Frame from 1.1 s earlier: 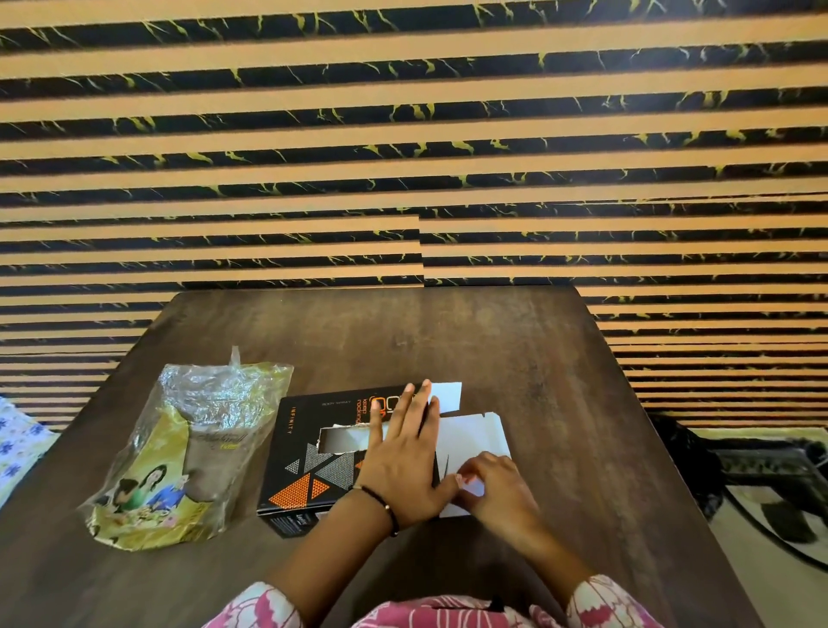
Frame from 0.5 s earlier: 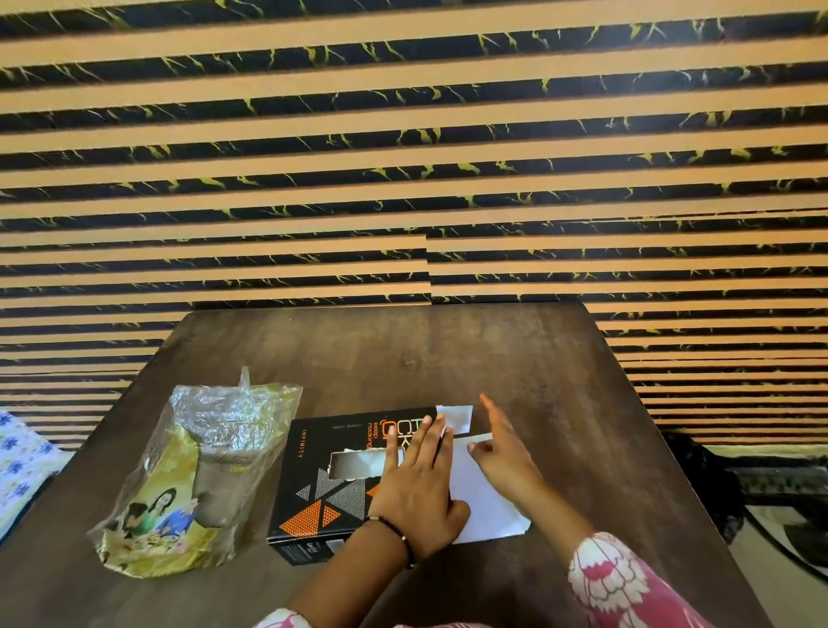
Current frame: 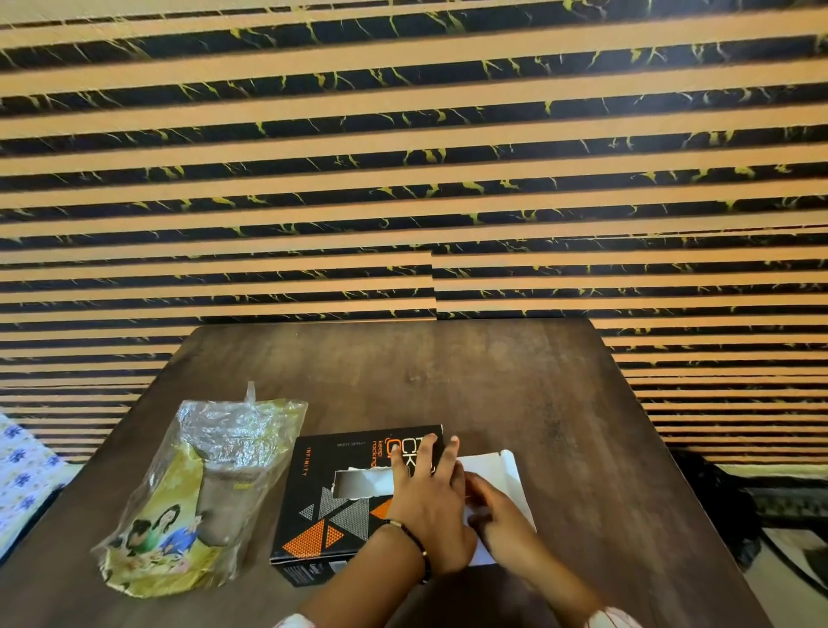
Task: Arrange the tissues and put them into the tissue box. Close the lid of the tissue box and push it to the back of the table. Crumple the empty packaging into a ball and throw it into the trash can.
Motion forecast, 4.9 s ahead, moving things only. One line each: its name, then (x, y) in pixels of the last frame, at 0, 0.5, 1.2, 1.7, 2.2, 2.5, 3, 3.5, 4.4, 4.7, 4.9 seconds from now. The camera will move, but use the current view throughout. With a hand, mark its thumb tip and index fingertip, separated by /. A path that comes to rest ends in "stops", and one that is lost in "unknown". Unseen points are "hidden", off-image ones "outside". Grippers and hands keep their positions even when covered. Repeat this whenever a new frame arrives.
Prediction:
black and orange cardboard box: (364, 501) (361, 501) (370, 503) (362, 501) (370, 499) (391, 466) (405, 360) (401, 325) stops
clear and yellow plastic packaging: (203, 496) (203, 496) (203, 496) (203, 496) (203, 496) (203, 496) (203, 496) (203, 496) (317, 444) (437, 443) (434, 444)
left hand: (470, 514)/(459, 454) (470, 516)/(465, 456) (463, 485)/(453, 428) (471, 478)/(455, 426) (355, 506)/(341, 476) (381, 461)/(370, 438) (395, 348)/(386, 334) (394, 311)/(384, 300) (406, 492)/(372, 455) (459, 521)/(454, 466) (393, 480)/(355, 451)
right hand: (469, 515)/(449, 479) (514, 474)/(506, 466) (455, 488)/(451, 456) (446, 504)/(439, 468) (397, 535)/(414, 475) (415, 491)/(430, 437) (415, 372)/(428, 328) (410, 336)/(422, 298) (478, 509)/(479, 464) (512, 498)/(549, 438) (501, 494)/(513, 443)

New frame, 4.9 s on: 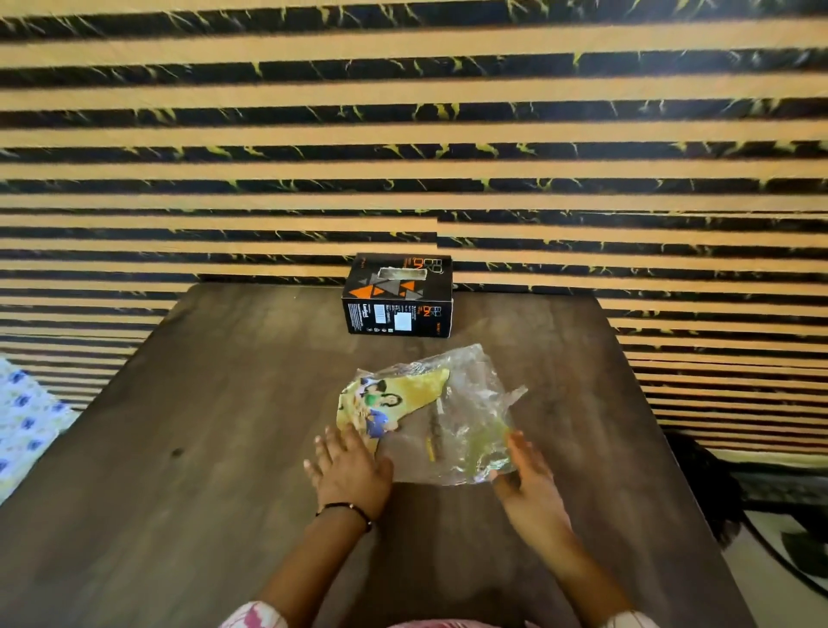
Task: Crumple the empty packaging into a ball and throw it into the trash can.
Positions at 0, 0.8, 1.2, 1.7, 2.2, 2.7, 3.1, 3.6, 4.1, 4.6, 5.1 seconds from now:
clear and yellow plastic packaging: (428, 416) (443, 442) (418, 491) (423, 583) outside outside outside outside outside outside (724, 477)
left hand: (384, 450)/(348, 419) (441, 489)/(398, 417) (408, 539)/(416, 515) outside/(397, 551) outside outside outside outside outside outside (712, 485)/(699, 483)
right hand: (491, 471)/(508, 421) (461, 501)/(439, 473) (417, 549)/(444, 468) (430, 627)/(409, 589) outside outside outside outside outside outside (738, 465)/(740, 458)

